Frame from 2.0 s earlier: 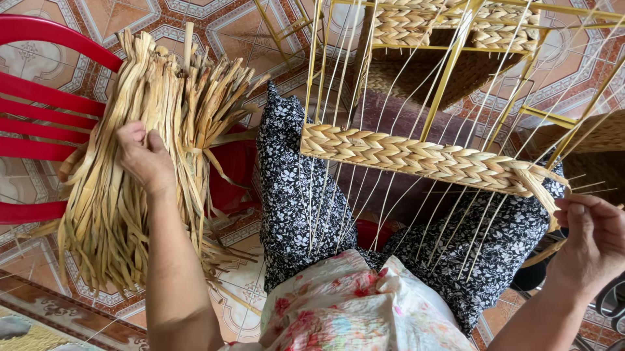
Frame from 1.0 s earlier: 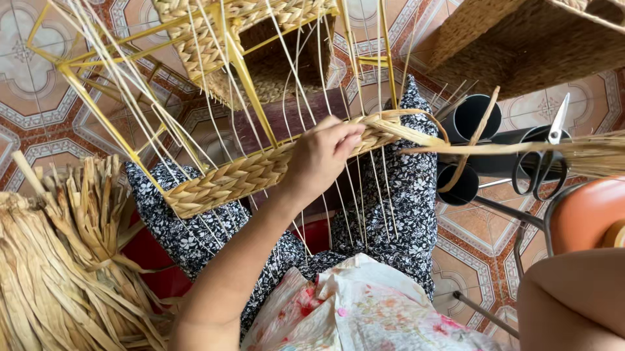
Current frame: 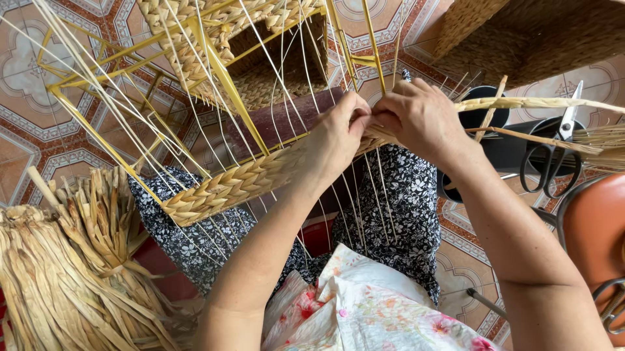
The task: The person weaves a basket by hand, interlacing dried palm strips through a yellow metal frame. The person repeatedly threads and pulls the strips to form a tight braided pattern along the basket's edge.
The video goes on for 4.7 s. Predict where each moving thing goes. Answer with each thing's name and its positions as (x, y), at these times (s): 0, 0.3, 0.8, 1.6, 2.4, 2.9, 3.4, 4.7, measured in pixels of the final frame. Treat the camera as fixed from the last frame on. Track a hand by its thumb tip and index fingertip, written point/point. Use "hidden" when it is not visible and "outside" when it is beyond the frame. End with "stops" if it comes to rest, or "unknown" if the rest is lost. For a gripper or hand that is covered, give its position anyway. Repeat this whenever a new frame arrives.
long dried palm strip: (542, 102) (528, 100) (555, 119) (539, 145) (523, 168) (538, 174) (472, 153) (523, 180)
dried palm strip: (537, 138) (538, 138) (536, 97) (352, 20) (385, 63) (406, 52) (496, 55) (406, 37)
left hand: (367, 118)/(362, 117) (371, 106)/(363, 100) (380, 113)/(381, 114) (362, 111)/(357, 120) (368, 97)/(374, 96) (366, 94)/(364, 86) (405, 109)/(394, 81) (379, 105)/(377, 104)
right hand: (375, 122)/(384, 112) (403, 147)/(411, 136) (421, 125)/(430, 117) (369, 70)/(366, 62) (406, 69)/(400, 68) (442, 48)/(430, 55) (609, 7)/(592, 7) (405, 112)/(406, 118)

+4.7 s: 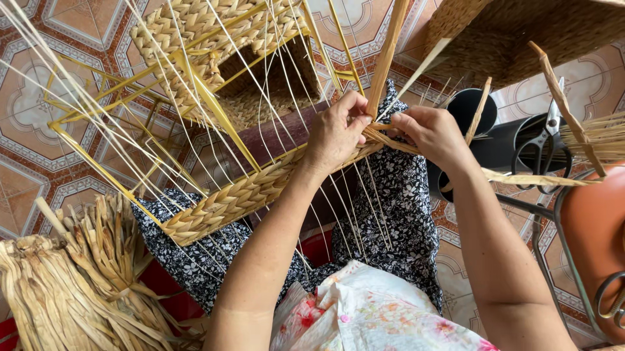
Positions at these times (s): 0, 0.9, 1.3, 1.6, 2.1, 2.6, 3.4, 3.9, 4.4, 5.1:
long dried palm strip: (518, 179) (537, 139) (492, 70) hidden hidden hidden (350, 101) (340, 120) (312, 227) (309, 271)
dried palm strip: (388, 49) (376, 51) (383, 53) (371, 58) (383, 63) (376, 65) (369, 62) (467, 59) (330, 128) (366, 49)
left hand: (368, 115)/(366, 115) (368, 110)/(370, 108) (355, 116)/(362, 110) (355, 109)/(357, 103) (363, 106)/(352, 97) (358, 99)/(351, 93) (356, 130)/(351, 129) (340, 172)/(341, 150) (317, 245)/(315, 256) (360, 100)/(357, 99)
right hand: (394, 121)/(396, 125) (385, 111)/(379, 103) (374, 111)/(382, 97) (379, 111)/(376, 97) (383, 125)/(377, 102) (385, 127)/(372, 110) (386, 121)/(384, 114) (388, 108)/(395, 98) (365, 115)/(357, 103) (368, 100)/(370, 96)

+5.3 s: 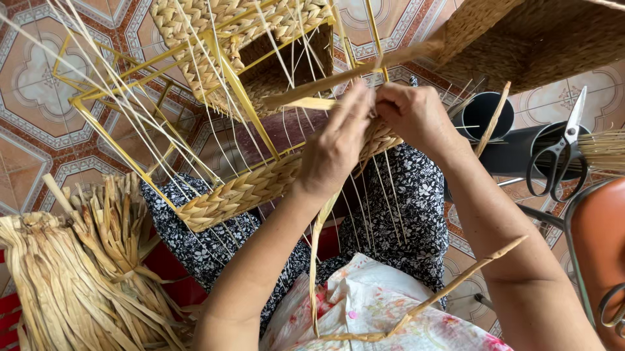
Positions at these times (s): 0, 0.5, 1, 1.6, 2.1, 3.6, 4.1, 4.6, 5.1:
long dried palm strip: (314, 273) (313, 275) (287, 244) (342, 201) (327, 19) (274, 65) (325, 168) (235, 232) (204, 233)
dried palm strip: (332, 83) (252, 125) (250, 99) (252, 126) (222, 124) (234, 118) (235, 147) (235, 173) (228, 173)
left hand: (368, 118)/(369, 101) (364, 159)/(339, 134) (307, 91)/(335, 110) (342, 88)/(364, 102) (335, 131)/(319, 106) (339, 116)/(349, 111) (333, 116)/(317, 79) (167, 169)/(119, 151) (340, 130)/(335, 119)
right hand: (377, 102)/(377, 103) (378, 96)/(383, 90) (365, 111)/(365, 109) (363, 104)/(361, 104) (366, 116)/(362, 106) (357, 111)/(362, 105) (348, 112)/(346, 114) (352, 98)/(357, 100) (353, 122)/(346, 108)

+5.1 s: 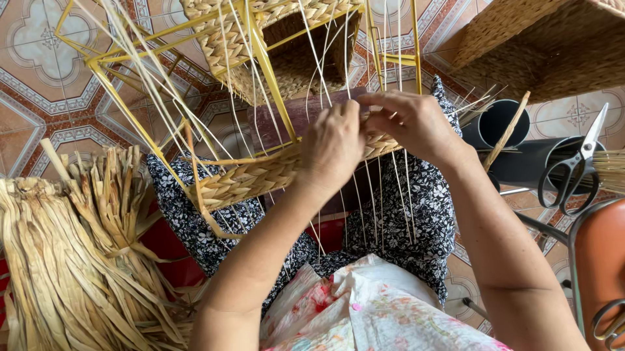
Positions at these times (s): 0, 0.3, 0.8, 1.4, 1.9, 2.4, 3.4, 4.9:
long dried palm strip: (210, 219) (227, 211) (218, 207) (159, 143) (166, 203) (197, 188) (203, 216) (263, 132)
dried palm strip: (239, 160) (222, 164) (237, 163) (197, 211) (162, 253) (205, 200) (298, 83) (288, 210)
left hand: (354, 124)/(350, 113) (343, 116)/(333, 104) (345, 107)/(349, 89) (269, 139)/(272, 61) (312, 147)/(304, 145) (303, 140)/(301, 135) (307, 131)/(301, 107) (326, 124)/(332, 108)
right hand: (372, 116)/(365, 101) (354, 114)/(354, 103) (360, 108)/(366, 108) (349, 111)/(347, 108) (355, 105)/(360, 105) (339, 121)/(337, 115) (342, 122)/(339, 120) (337, 119)/(344, 112)

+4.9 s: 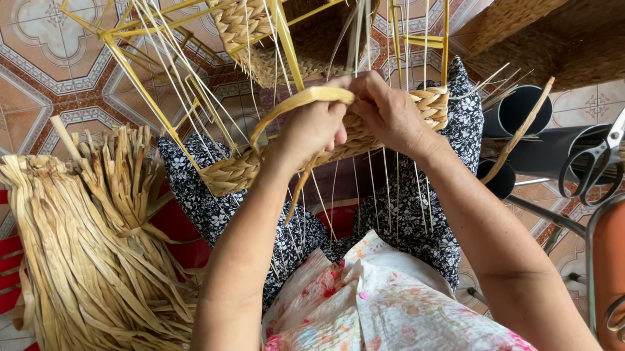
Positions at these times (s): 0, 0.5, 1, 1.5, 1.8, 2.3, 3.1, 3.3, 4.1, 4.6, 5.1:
long dried palm strip: (278, 110) (257, 75) (167, 183) (218, 200) (221, 203) (224, 207) (301, 128) (290, 125) (249, 112) (274, 55) (259, 100)
dried palm strip: (300, 190) (330, 180) (328, 175) (316, 132) (289, 105) (335, 94) (315, 148) (314, 143) (324, 175) (329, 194) (315, 184)
left hand: (343, 105)/(349, 90) (222, 82)/(249, 40) (229, 158)/(195, 131) (334, 142)/(333, 120) (302, 115)/(280, 104) (325, 84)/(317, 65) (306, 129)/(297, 122) (305, 144)/(286, 128) (323, 133)/(314, 124) (312, 100)/(304, 73) (290, 118)/(296, 109)
right hand: (355, 100)/(362, 93) (344, 103)/(343, 106) (348, 98)/(350, 97) (361, 95)/(354, 100) (336, 105)/(338, 104) (346, 100)/(346, 99) (339, 115)/(338, 115) (331, 103)/(334, 100) (332, 99)/(340, 94) (325, 103)/(327, 101) (343, 108)/(332, 106)

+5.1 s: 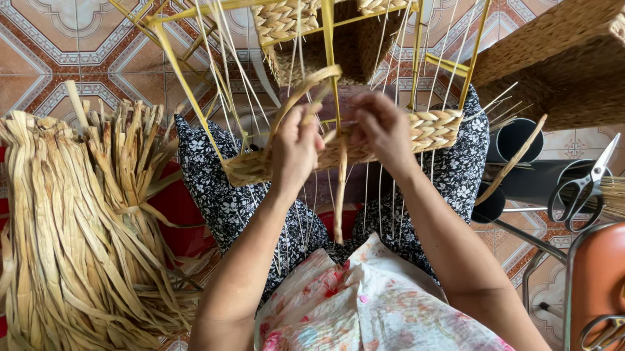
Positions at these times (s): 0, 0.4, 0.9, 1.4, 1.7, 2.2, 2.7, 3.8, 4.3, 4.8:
yellow metal basket frame with woven band: (339, 122) (340, 120) (341, 120) (341, 121) (344, 120) (345, 123) (343, 122) (341, 127) (347, 112) (347, 114)
long dried palm strip: (298, 93) (271, 110) (204, 192) stops
dried palm strip: (341, 185) (341, 185) (341, 185) (341, 185) (341, 185) (341, 185) (341, 185) (341, 185) (331, 136) (305, 114)
left hand: (313, 116)/(319, 108) (261, 131)/(267, 129) (191, 182)/(186, 163) (251, 183)/(219, 164) (252, 187)/(216, 162) (249, 193)/(212, 164) (250, 193)/(212, 163) (296, 171)/(294, 152) (319, 151)/(322, 124) (288, 120)/(277, 112)
right hand: (363, 113)/(353, 110) (455, 101)/(468, 75) (461, 95)/(461, 81) (458, 104)/(462, 85) (458, 113)/(462, 92) (459, 122)/(472, 95) (463, 121)/(477, 95) (456, 119)/(459, 112) (424, 117)/(416, 112) (333, 122)/(331, 116)

